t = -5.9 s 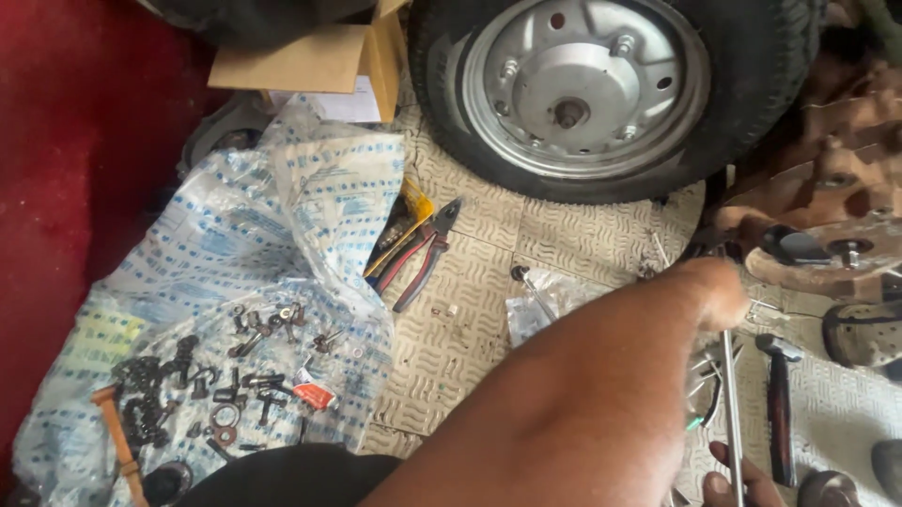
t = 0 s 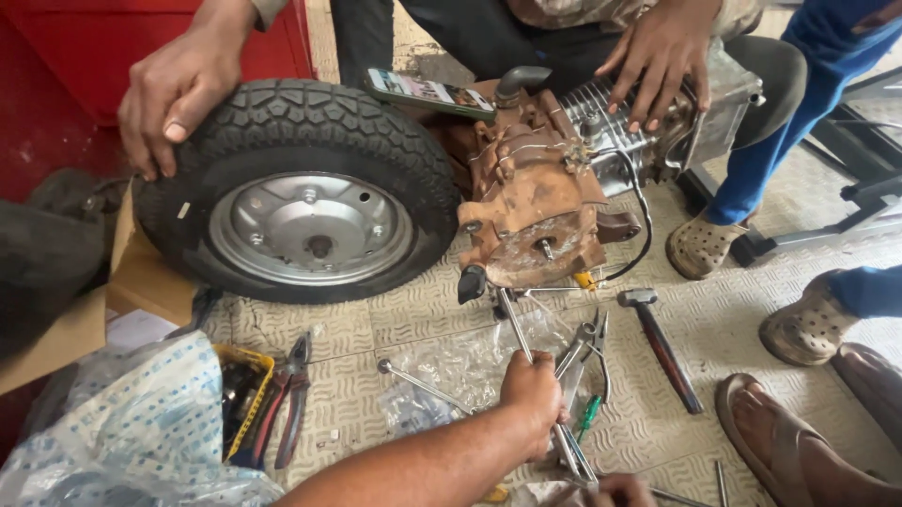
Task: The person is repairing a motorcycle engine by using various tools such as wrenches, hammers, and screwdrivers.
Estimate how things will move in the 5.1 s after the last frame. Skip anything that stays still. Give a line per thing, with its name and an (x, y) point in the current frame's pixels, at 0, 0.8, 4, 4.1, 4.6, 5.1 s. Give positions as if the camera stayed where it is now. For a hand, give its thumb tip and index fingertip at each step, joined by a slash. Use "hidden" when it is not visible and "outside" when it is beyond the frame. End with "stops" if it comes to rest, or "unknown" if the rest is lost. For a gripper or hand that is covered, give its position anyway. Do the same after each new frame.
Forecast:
long chrome T-handle socket wrench: (540, 383) (537, 379) hidden hidden hidden (498, 376)

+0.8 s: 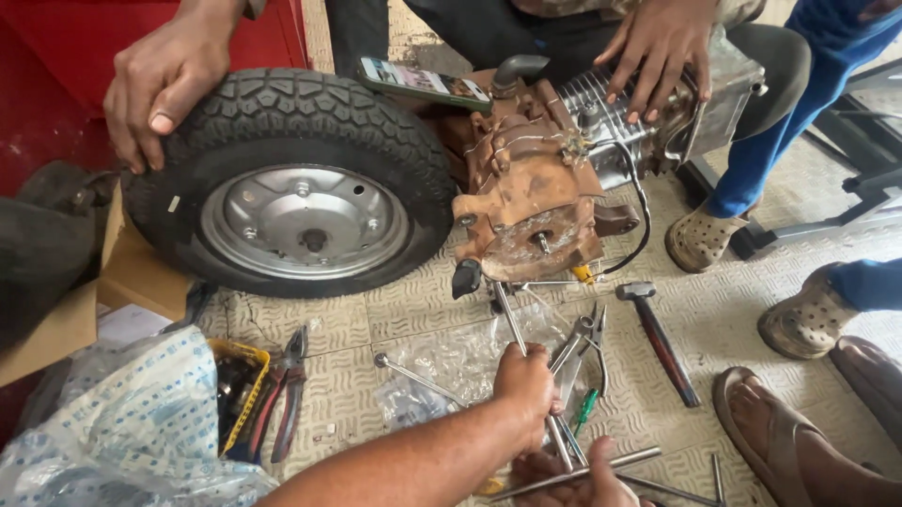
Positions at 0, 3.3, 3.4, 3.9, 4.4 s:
long chrome T-handle socket wrench: (534, 377) hidden hidden hidden (497, 375)

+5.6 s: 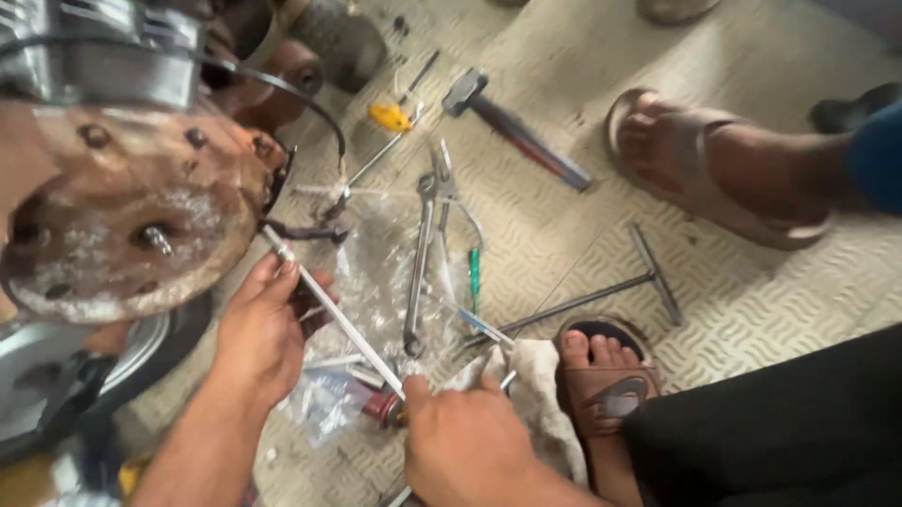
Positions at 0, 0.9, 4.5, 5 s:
long chrome T-handle socket wrench: (348, 328) (348, 310) (352, 307) (398, 298)
left hand: (290, 268)/(300, 257) (282, 260)/(280, 244) (365, 318)/(381, 307) (367, 322)/(380, 310)
right hand: (428, 438)/(429, 401) (422, 392)/(415, 339) (522, 358)/(518, 348) (516, 339)/(512, 329)

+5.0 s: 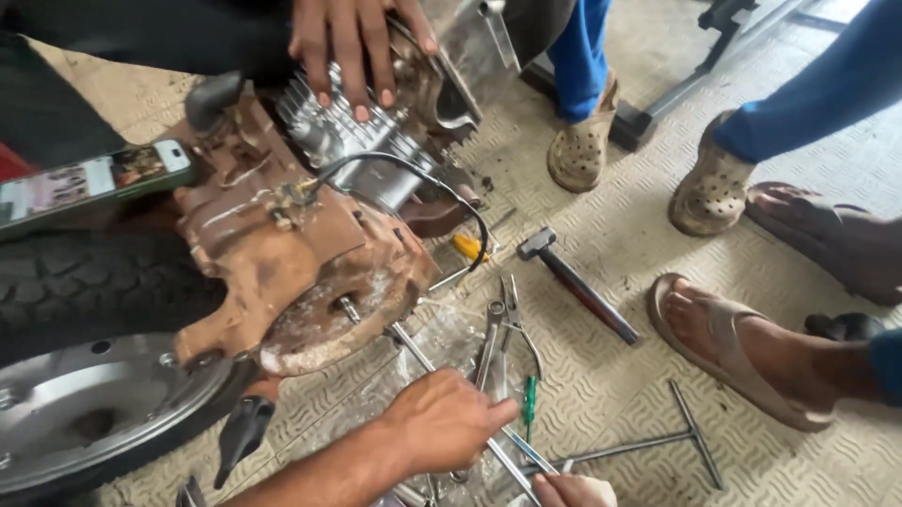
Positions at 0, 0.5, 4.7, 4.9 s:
left hand: (474, 429)/(488, 419) (462, 429)/(478, 416) (499, 446)/(496, 450) (496, 452)/(499, 453)

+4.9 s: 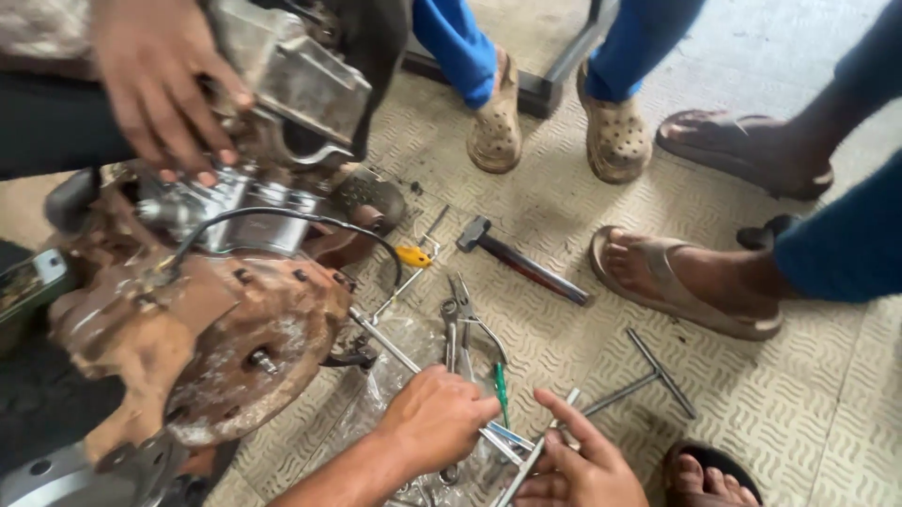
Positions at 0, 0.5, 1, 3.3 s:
long chrome T-handle socket wrench: (440, 390) (420, 393) (431, 394) (409, 384)
left hand: (472, 422)/(476, 422) (458, 430)/(490, 394) (567, 493)/(569, 445) (558, 477)/(539, 439)
right hand: (545, 450)/(539, 397) (489, 475)/(508, 457) (486, 483)/(489, 443) (658, 459)/(675, 452)

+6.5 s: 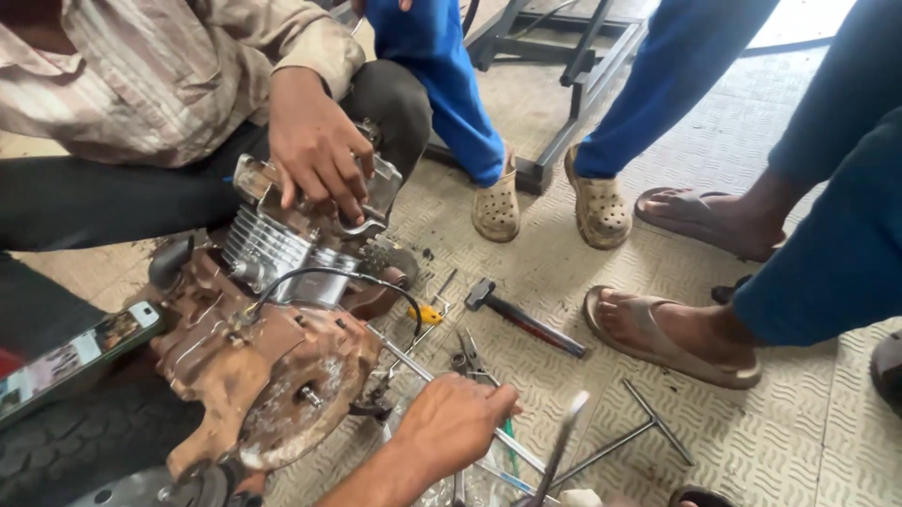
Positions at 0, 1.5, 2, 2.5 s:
long chrome T-handle socket wrench: (462, 408) (441, 387) (444, 387) (450, 385)
left hand: (514, 413)/(497, 409) (561, 467)/(578, 447) (588, 465)/(573, 457) (548, 462)/(571, 403)

